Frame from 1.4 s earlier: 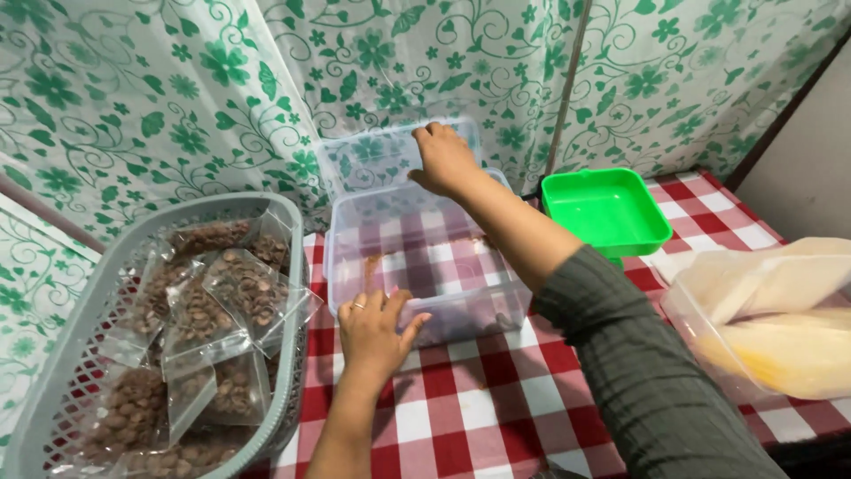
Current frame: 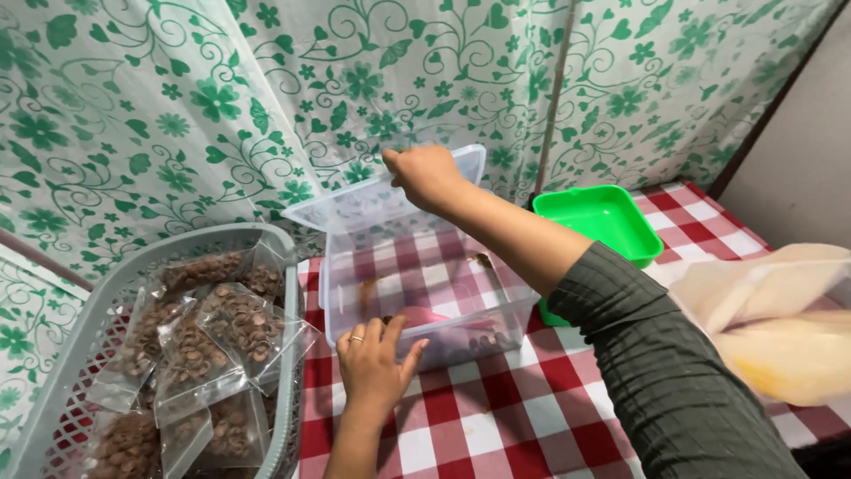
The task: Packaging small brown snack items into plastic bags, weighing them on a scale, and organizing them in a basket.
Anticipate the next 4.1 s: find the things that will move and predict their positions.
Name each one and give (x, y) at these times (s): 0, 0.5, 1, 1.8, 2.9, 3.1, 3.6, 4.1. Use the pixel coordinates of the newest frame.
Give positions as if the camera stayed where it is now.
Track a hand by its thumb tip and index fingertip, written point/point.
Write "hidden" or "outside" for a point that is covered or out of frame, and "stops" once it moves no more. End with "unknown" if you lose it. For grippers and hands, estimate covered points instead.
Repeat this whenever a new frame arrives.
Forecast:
clear plastic container lid: (386, 194) (413, 245) (424, 256) stops
left hand: (423, 341)/(402, 319) (402, 337)/(362, 307) (371, 332)/(361, 320) (364, 347)/(362, 331) (361, 350)/(363, 332) (359, 348)/(366, 331) (344, 362)/(359, 333) (342, 366)/(367, 332)
right hand: (408, 177)/(403, 172) (439, 273)/(430, 266) (433, 316)/(430, 302) (458, 322)/(428, 309) (469, 324)/(434, 312) (476, 321)/(450, 298) (514, 309)/(491, 292) (526, 308)/(499, 291)

